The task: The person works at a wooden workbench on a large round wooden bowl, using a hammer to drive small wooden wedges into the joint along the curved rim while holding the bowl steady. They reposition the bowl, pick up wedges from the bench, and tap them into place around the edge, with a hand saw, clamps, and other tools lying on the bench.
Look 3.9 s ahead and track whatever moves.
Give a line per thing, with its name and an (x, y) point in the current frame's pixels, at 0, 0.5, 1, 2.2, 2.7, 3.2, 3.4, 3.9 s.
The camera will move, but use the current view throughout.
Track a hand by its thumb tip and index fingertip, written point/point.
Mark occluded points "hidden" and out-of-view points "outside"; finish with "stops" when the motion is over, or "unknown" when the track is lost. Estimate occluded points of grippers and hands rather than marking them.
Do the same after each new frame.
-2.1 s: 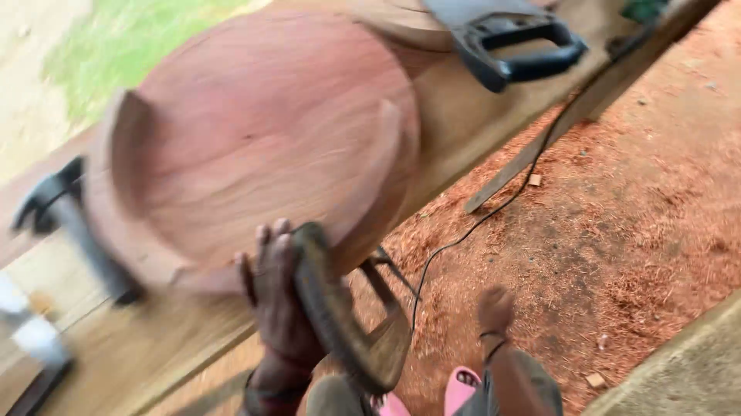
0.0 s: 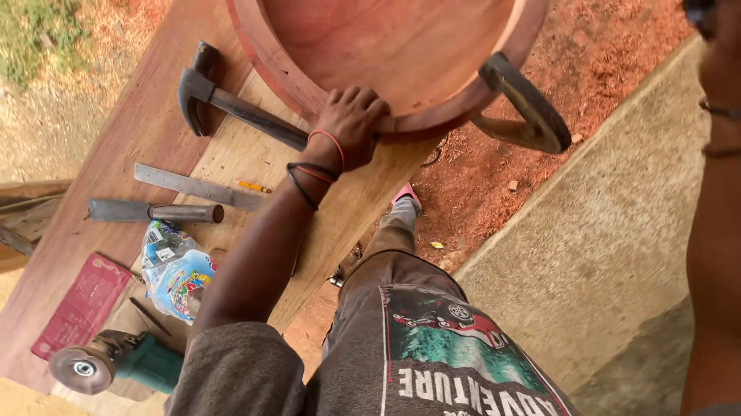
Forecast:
hand saw with black handle: hidden hidden (562, 335) (463, 307) (391, 272) (387, 288) (385, 283) (380, 285)

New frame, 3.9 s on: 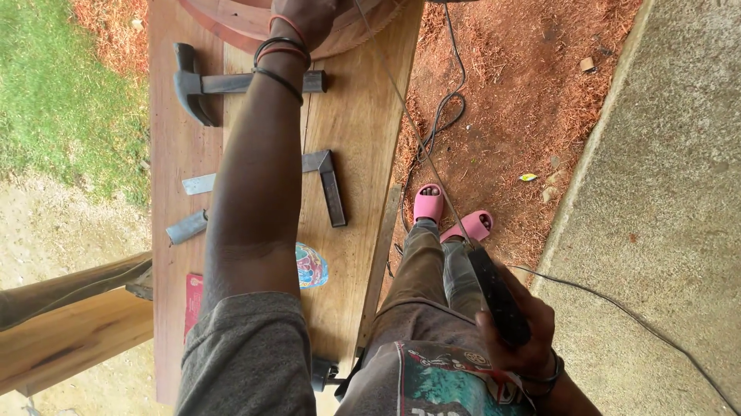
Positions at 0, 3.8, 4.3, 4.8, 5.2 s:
hand saw with black handle: (428, 156) (395, 92) (422, 150) (404, 102) (514, 127)
left hand: (329, 5)/(328, 7) outside outside unknown
right hand: (483, 311)/(500, 262) (432, 193)/(444, 158) (472, 290)/(486, 256) (438, 208)/(453, 175) (540, 319)/(563, 294)

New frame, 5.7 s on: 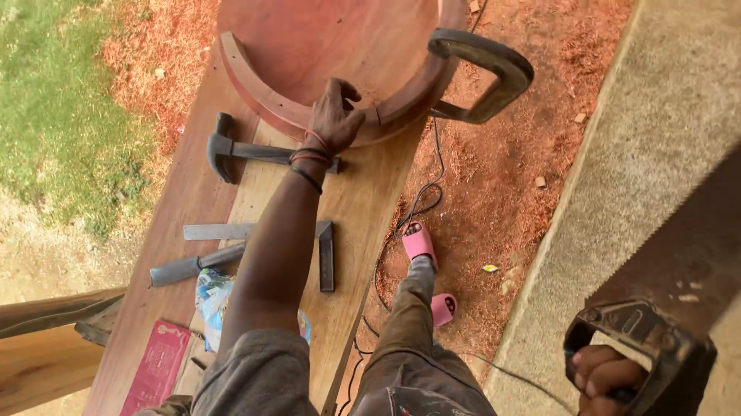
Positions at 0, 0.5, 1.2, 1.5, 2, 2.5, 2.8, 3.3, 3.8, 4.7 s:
hand saw with black handle: (683, 266) (621, 136) outside outside outside outside stops
claw hammer: (255, 151) (255, 151) (255, 151) (255, 151) (255, 151) (255, 151) (246, 155) (232, 129) outside outside
left hand: (357, 112)/(349, 95) (349, 113)/(349, 89) (373, 123)/(369, 110) (373, 116)/(368, 103) (375, 123)/(354, 104) (374, 130)/(369, 115) (396, 151)/(386, 135) (458, 175)/(424, 164) (414, 99)/(386, 142) (408, 113)/(382, 149)
right hand: (595, 383)/(600, 388) (629, 181)/(615, 186) (506, 51)/outside (398, 21)/outside (363, 24)/outside (342, 54)/(323, 43) (268, 162)/(247, 151) (227, 146)/(242, 150) outside outside

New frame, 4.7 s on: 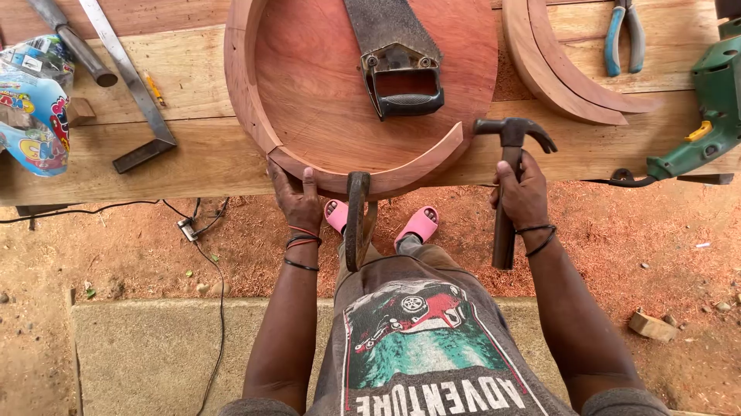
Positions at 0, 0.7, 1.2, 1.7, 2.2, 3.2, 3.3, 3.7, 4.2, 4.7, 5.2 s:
claw hammer: (509, 173) (502, 183) (509, 178) (515, 175) (501, 184) (499, 184) (507, 184) (517, 175) (500, 181) (520, 243) (462, 320)
left hand: (309, 168)/(269, 157) (311, 170)/(268, 158) (314, 171)/(270, 158) (313, 169)/(269, 156) (313, 169)/(268, 156) (312, 168)/(268, 156) (312, 169)/(266, 157) (312, 170)/(266, 155) (312, 169)/(264, 155) (176, 150)/(176, 146) (90, 125)/(67, 99)
right hand: (500, 162)/(501, 161) (492, 171)/(492, 166) (501, 167)/(502, 168) (504, 167)/(504, 169) (491, 174)/(493, 175) (489, 175)/(491, 175) (497, 173)/(498, 168) (509, 163)/(511, 164) (492, 170)/(492, 166) (524, 226)/(526, 228) (475, 305)/(471, 303)

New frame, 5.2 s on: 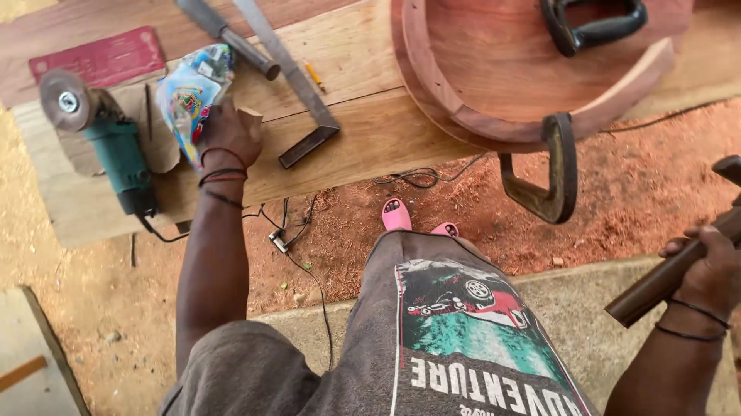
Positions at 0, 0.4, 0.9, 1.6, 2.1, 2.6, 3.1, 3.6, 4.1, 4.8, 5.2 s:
claw hammer: (695, 257) (674, 289) (497, 304) (434, 222) (433, 193) (429, 201) (424, 211) (400, 176) (408, 198) (407, 175) (405, 170)
small wooden block: (250, 119) (359, 135) (420, 181) (486, 154) (487, 155) (483, 151) (466, 148) stops
left hand: (256, 127)/(234, 104) (355, 144)/(365, 121) (412, 192)/(440, 177) (476, 143)/(503, 149) (479, 144)/(501, 149) (476, 141)/(502, 148) (461, 138)/(484, 145) stops
right hand: (704, 239)/(695, 238) (678, 285)/(674, 284) (503, 299)/(499, 296) (435, 213)/(440, 217) (438, 183)/(435, 188) (436, 190)/(431, 196) (430, 200)/(427, 207) (412, 169)/(408, 169) (419, 192)/(417, 191) (426, 170)/(422, 170) (420, 172)/(416, 171)

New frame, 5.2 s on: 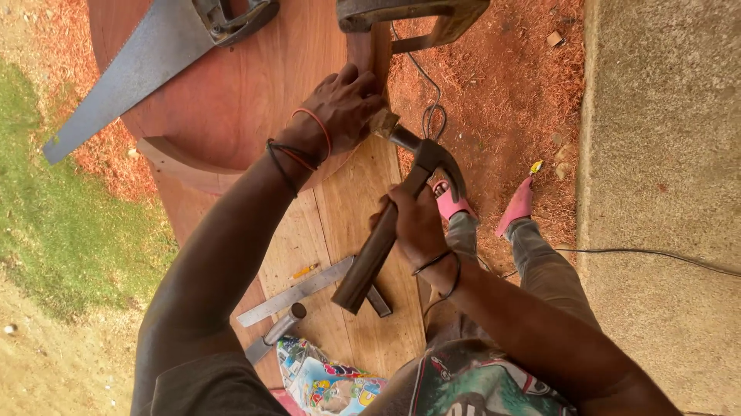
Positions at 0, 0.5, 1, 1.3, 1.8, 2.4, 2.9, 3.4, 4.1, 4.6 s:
claw hammer: (403, 202) (412, 203) (530, 211) (570, 222) (512, 204) (474, 184) (481, 154) (441, 166) (431, 174) (437, 208)
small wooden block: (384, 122) (384, 122) (255, 58) (326, 146) (330, 151) (395, 106) (398, 92) (396, 91) (397, 94) (385, 125)
left hand: (369, 129)/(380, 107) (370, 127)/(381, 105) (285, 81)/(251, 43) (337, 146)/(319, 136) (339, 149)/(321, 129) (379, 106)/(394, 91) (376, 86)/(383, 74) (377, 82)/(382, 72) (375, 87)/(384, 74) (370, 114)/(371, 109)
right hand: (407, 185)/(407, 188) (409, 185)/(408, 188) (522, 198)/(517, 204) (564, 209)/(560, 212) (501, 198)/(501, 198) (464, 182)/(464, 179) (479, 141)/(468, 146) (440, 152)/(434, 160) (430, 155)/(428, 163) (437, 185)/(427, 194)

